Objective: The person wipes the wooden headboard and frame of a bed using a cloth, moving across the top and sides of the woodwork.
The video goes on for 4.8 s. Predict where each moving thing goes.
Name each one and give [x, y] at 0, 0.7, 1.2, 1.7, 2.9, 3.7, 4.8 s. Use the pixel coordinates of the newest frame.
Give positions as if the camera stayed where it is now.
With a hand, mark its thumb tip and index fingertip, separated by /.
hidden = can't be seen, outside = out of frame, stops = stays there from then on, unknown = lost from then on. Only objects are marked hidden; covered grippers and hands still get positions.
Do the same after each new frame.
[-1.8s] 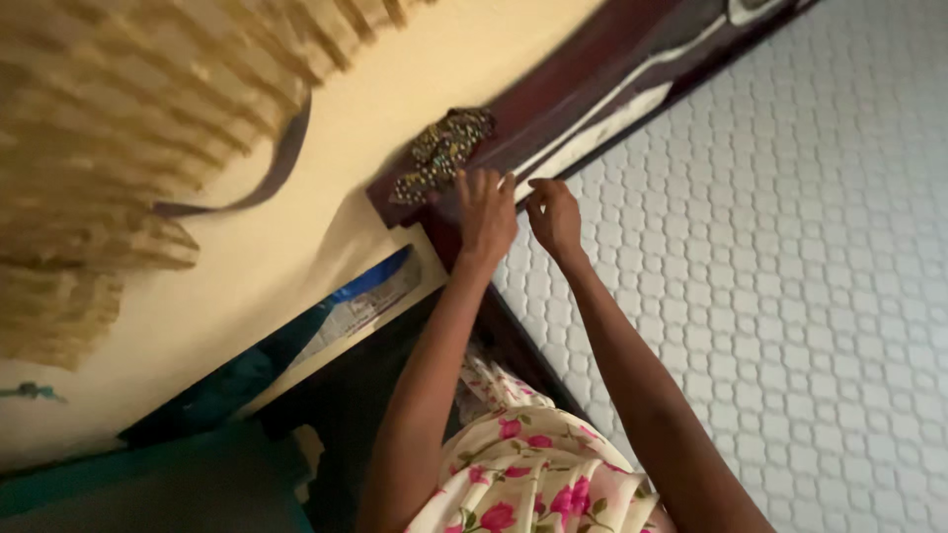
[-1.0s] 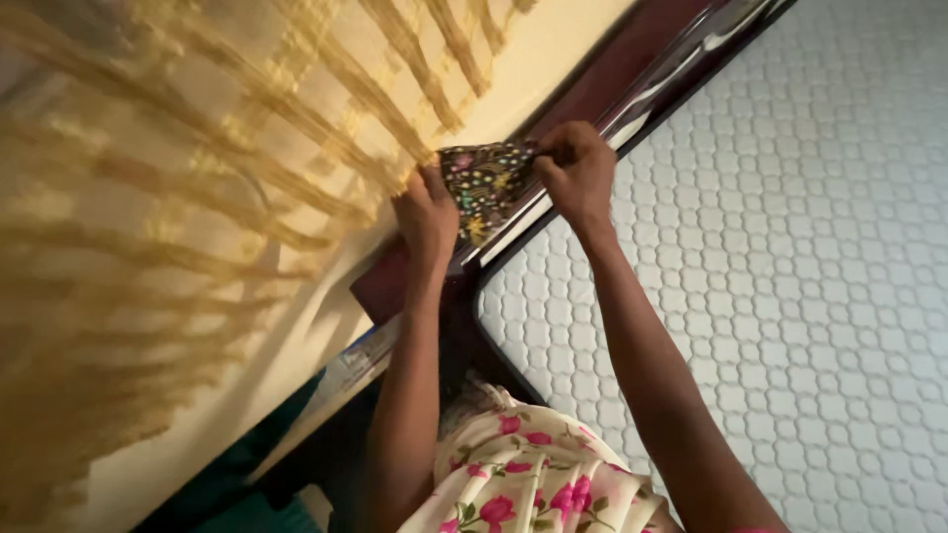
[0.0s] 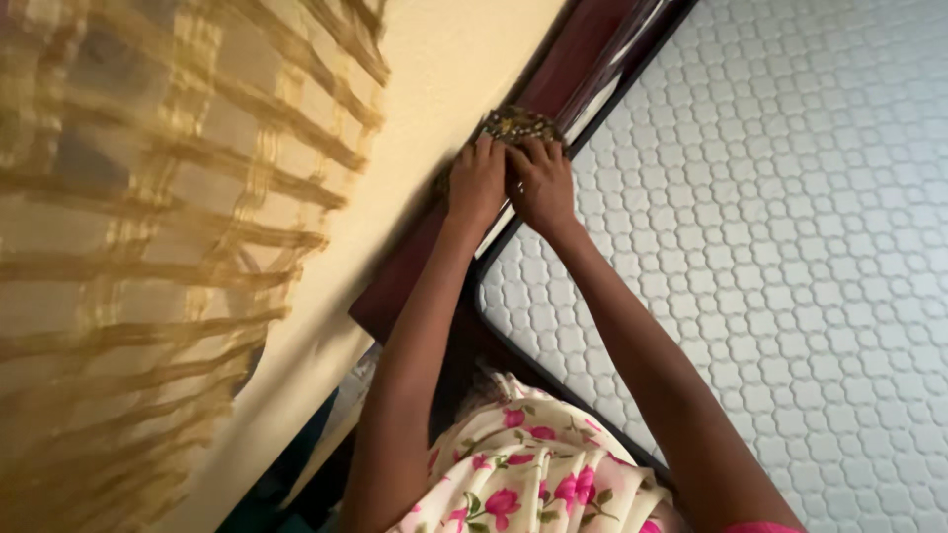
dark floral patterned cloth: [512, 136] [406, 261] [508, 129] [616, 29] [595, 64] [653, 32] [506, 245]
left hand: [497, 164]/[499, 147] [420, 291]/[407, 267] [531, 162]/[513, 129] [629, 51]/[622, 9] [613, 99]/[611, 72] [645, 61]/[660, 34] [500, 277]/[512, 260]
right hand: [512, 176]/[507, 146] [429, 284]/[419, 265] [530, 142]/[526, 122] [641, 24]/[638, 7] [626, 84]/[629, 66] [656, 68]/[669, 42] [515, 294]/[520, 265]

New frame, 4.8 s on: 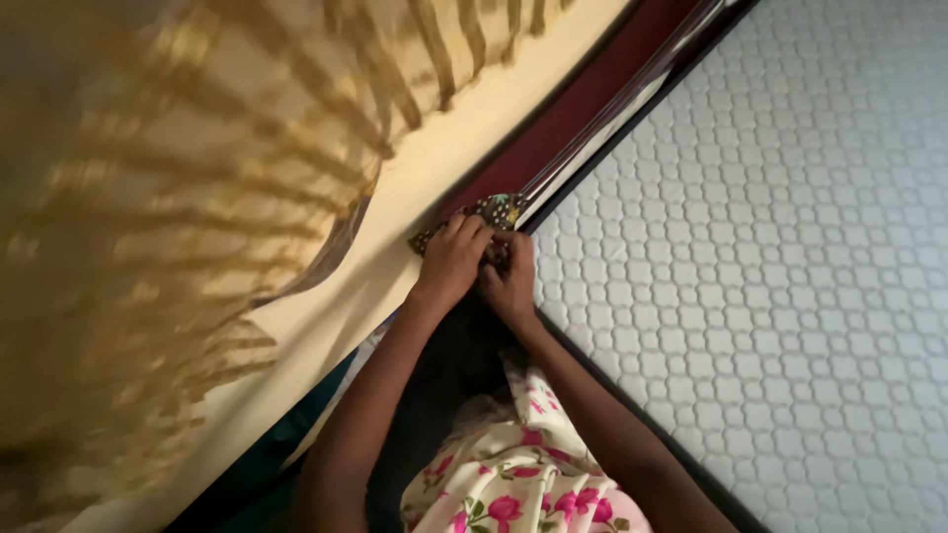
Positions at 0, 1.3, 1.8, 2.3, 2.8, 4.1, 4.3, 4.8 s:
dark floral patterned cloth: [486, 222] [566, 166] [632, 79] [617, 105] [536, 169] [495, 235] [483, 257] [461, 282]
left hand: [476, 248]/[488, 233] [590, 186]/[590, 173] [634, 118]/[639, 95] [616, 148]/[615, 135] [536, 210]/[534, 203] [497, 263]/[499, 244] [495, 284]/[501, 269] [476, 303]/[474, 296]
right hand: [490, 266]/[495, 237] [579, 186]/[586, 176] [622, 105]/[628, 98] [603, 140]/[606, 136] [523, 215]/[522, 211] [478, 261]/[481, 250] [482, 268]/[484, 259] [460, 299]/[462, 282]

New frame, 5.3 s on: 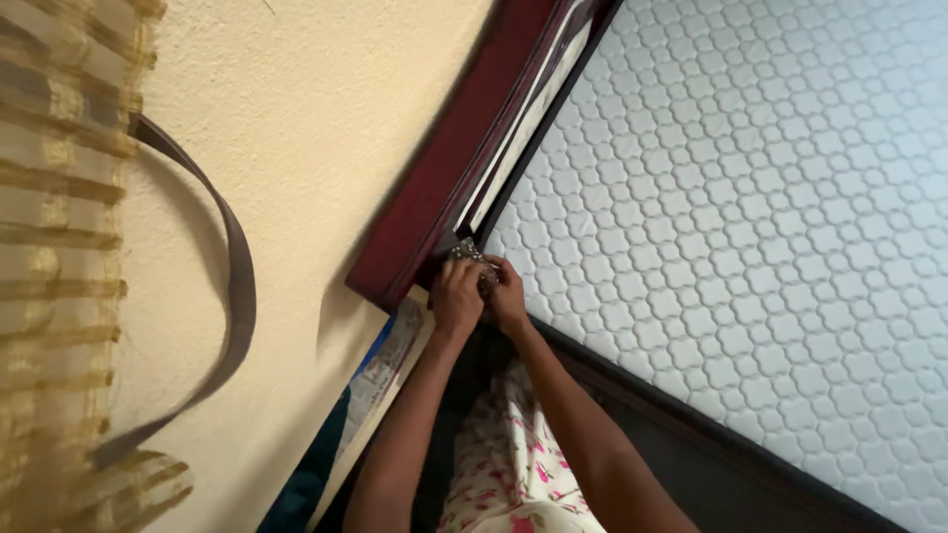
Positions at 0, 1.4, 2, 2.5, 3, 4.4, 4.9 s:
dark floral patterned cloth: [471, 259] [466, 340] [455, 303] [506, 223] [530, 195] [609, 88] [611, 97]
left hand: [475, 279]/[481, 267] [464, 338]/[442, 339] [465, 303]/[445, 305] [516, 229]/[493, 235] [524, 215]/[513, 192] [609, 124]/[595, 103] [628, 135]/[617, 100]
right hand: [484, 276]/[482, 259] [497, 343]/[463, 346] [481, 309]/[460, 310] [529, 221]/[514, 216] [547, 170]/[531, 169] [601, 85]/[613, 74] [613, 83]/[620, 71]

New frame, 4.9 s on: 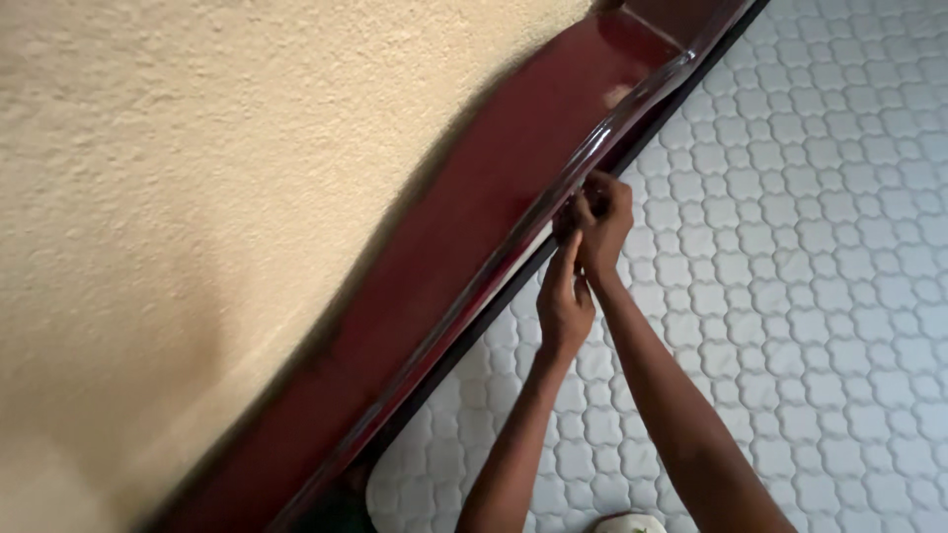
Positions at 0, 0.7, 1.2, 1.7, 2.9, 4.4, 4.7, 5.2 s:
dark floral patterned cloth: [575, 212] [596, 167] [557, 224] [539, 191] [412, 379] [474, 347] [544, 244] [499, 277]
left hand: [581, 274]/[575, 229] [575, 311]/[569, 278] [542, 293]/[535, 264] [532, 229]/[539, 179] [424, 417]/[409, 385] [484, 394]/[461, 355] [534, 298]/[541, 249] [503, 318]/[505, 276]
right hand: [586, 186]/[598, 173] [603, 147]/[616, 139] [564, 196]/[569, 188] [550, 174]/[562, 171] [431, 354]/[441, 342] [483, 340]/[490, 335] [555, 248]/[571, 241] [500, 281]/[503, 270]

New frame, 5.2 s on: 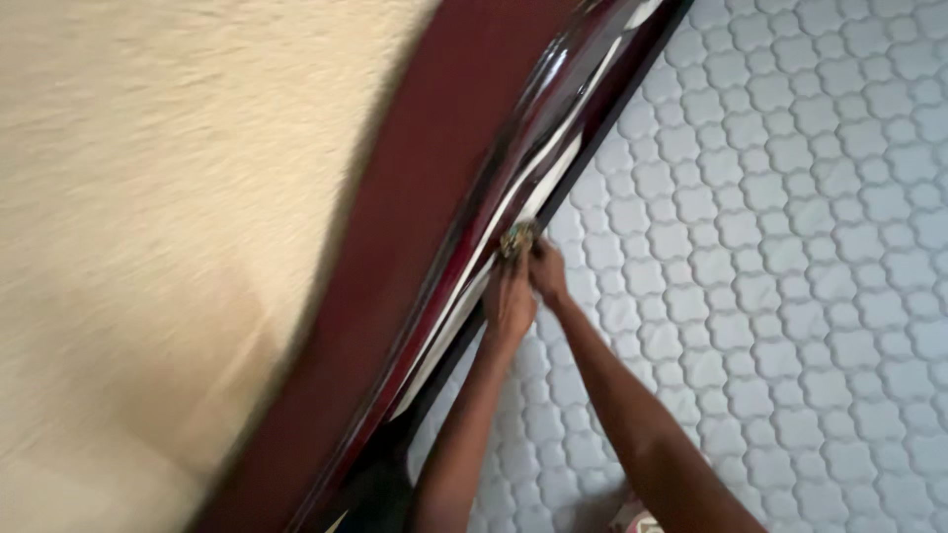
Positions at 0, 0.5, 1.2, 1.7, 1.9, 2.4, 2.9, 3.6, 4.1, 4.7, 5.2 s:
dark floral patterned cloth: [517, 241] [454, 334] [505, 404] [449, 417] [429, 379] [391, 238] [512, 113] [506, 114] outside outside outside
left hand: [524, 284]/[521, 240] [460, 377]/[450, 344] [471, 417]/[429, 366] [382, 419]/[376, 371] [340, 427]/[339, 400] [365, 338]/[301, 289] [491, 106]/[484, 24] [480, 104]/[492, 12] [668, 5]/outside outside outside
right hand: [519, 246]/[522, 234] [445, 343]/[459, 336] [537, 406]/[538, 394] [479, 410]/[505, 402] [492, 353]/[519, 361] [327, 321]/[305, 265] [494, 66]/[487, 38] [506, 67]/[510, 62] outside outside outside

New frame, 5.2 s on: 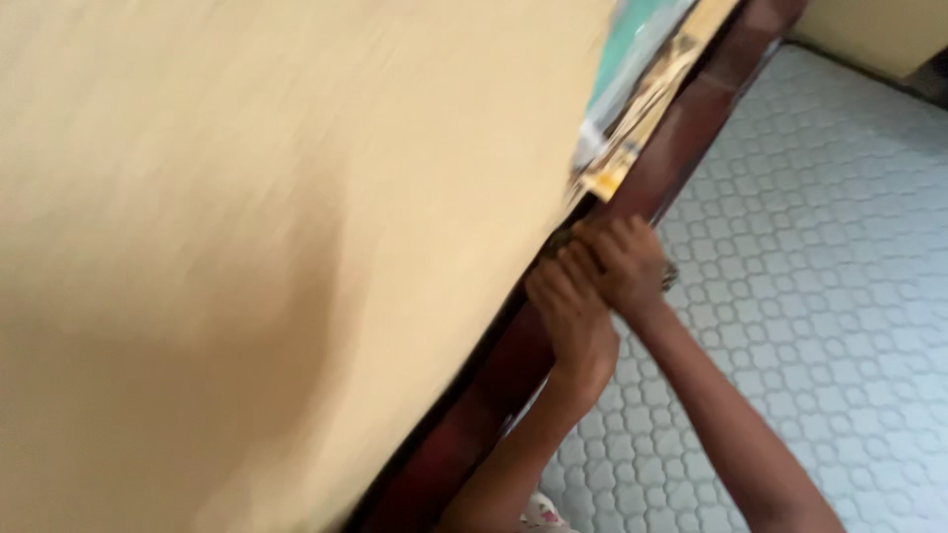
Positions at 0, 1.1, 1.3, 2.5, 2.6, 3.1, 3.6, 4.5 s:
dark floral patterned cloth: [592, 255] [667, 102] [684, 70] [601, 213] [615, 168] [662, 85] [722, 9] [726, 94]
left hand: [588, 286]/[567, 253] [668, 129]/[648, 101] [695, 90]/[677, 66] [608, 259]/[585, 228] [624, 208]/[606, 174] [656, 117]/[634, 98] [721, 40]/[707, 7] [724, 125]/[725, 99]
right hand: [571, 245]/[581, 230] [667, 96]/[672, 85] [690, 68]/[695, 57] [627, 226]/[631, 205] [647, 178]/[648, 158] [667, 78]/[655, 63] outside [701, 113]/[721, 93]

